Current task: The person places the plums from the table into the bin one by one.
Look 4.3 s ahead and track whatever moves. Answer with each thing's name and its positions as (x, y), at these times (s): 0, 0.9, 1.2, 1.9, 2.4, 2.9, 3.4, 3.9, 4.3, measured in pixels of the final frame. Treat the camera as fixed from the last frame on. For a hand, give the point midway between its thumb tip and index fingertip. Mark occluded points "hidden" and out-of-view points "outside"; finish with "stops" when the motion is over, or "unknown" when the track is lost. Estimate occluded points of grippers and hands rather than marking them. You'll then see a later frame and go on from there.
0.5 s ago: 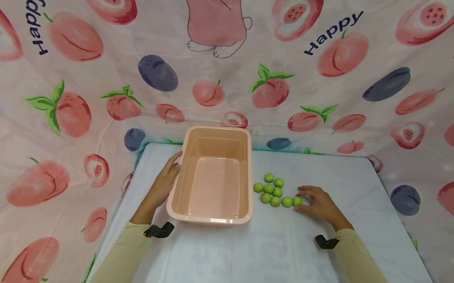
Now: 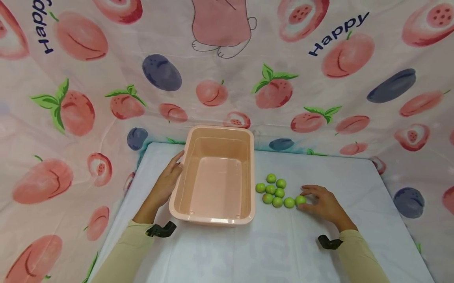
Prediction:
small green plum: (301, 201) (300, 192) (301, 187) (298, 177) (291, 169) (281, 161) (268, 150) (251, 143) (236, 141)
right hand: (300, 201) (299, 192) (301, 188) (297, 177) (290, 169) (280, 162) (268, 150) (250, 144) (235, 141)

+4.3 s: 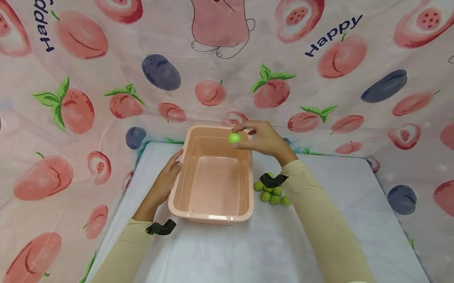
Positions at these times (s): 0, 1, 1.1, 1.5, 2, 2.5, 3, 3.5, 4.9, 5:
small green plum: (235, 139) (212, 143) (211, 143) (211, 144) (211, 144) (212, 185) stops
right hand: (233, 139) (211, 145) (211, 146) (210, 146) (210, 146) (211, 145) (219, 143) (244, 139) (290, 168) (291, 171)

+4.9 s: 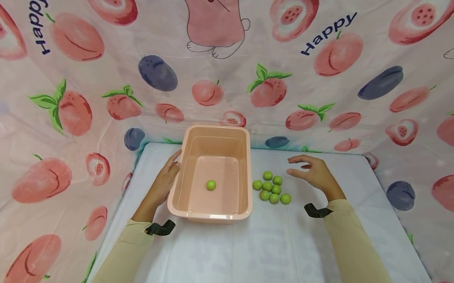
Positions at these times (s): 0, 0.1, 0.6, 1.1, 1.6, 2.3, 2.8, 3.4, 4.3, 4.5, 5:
small green plum: (285, 199) (285, 199) (285, 199) (285, 199) (285, 199) (285, 198) (286, 199) (286, 198) (287, 187) (288, 185) (286, 178)
right hand: (288, 167) (289, 170) (290, 183) (287, 191) (285, 195) (285, 197) (285, 198) (285, 197) (287, 186) (287, 183) (284, 178)

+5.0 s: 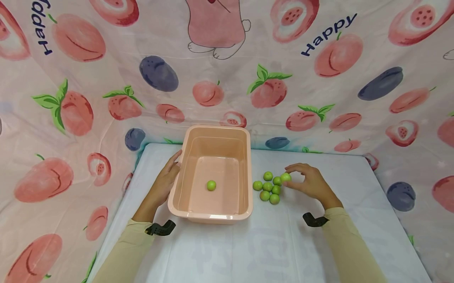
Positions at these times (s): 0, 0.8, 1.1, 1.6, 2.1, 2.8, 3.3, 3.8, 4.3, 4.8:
small green plum: (286, 178) (280, 166) (273, 161) (260, 152) (246, 146) (225, 141) (214, 143) stops
right hand: (284, 178) (278, 166) (272, 161) (260, 152) (245, 147) (224, 142) (216, 144) stops

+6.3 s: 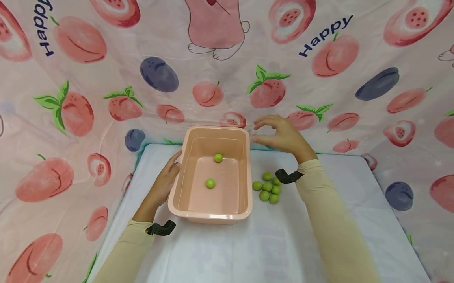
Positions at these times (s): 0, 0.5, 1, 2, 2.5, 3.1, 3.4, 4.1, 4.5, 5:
small green plum: (277, 181) (277, 181) (277, 181) (277, 181) (277, 181) (277, 181) (277, 181) (280, 178) (281, 171) (280, 162)
right hand: (254, 136) (275, 143) (278, 154) (279, 174) (278, 179) (278, 179) (278, 179) (281, 176) (282, 171) (281, 161)

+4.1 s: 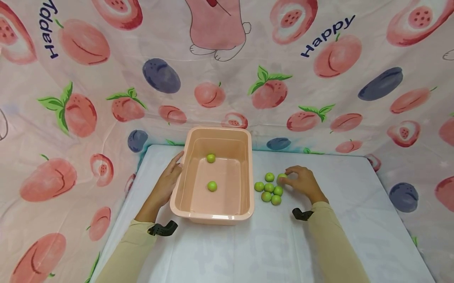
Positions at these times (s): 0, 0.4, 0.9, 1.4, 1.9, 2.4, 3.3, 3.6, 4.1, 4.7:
small green plum: (282, 178) (283, 172) (282, 162) (275, 151) (264, 140) (248, 137) (229, 134) (222, 134) (213, 134) (208, 136)
right hand: (283, 176) (284, 172) (283, 162) (276, 151) (263, 141) (248, 139) (230, 134) (223, 134) (215, 135) (210, 137)

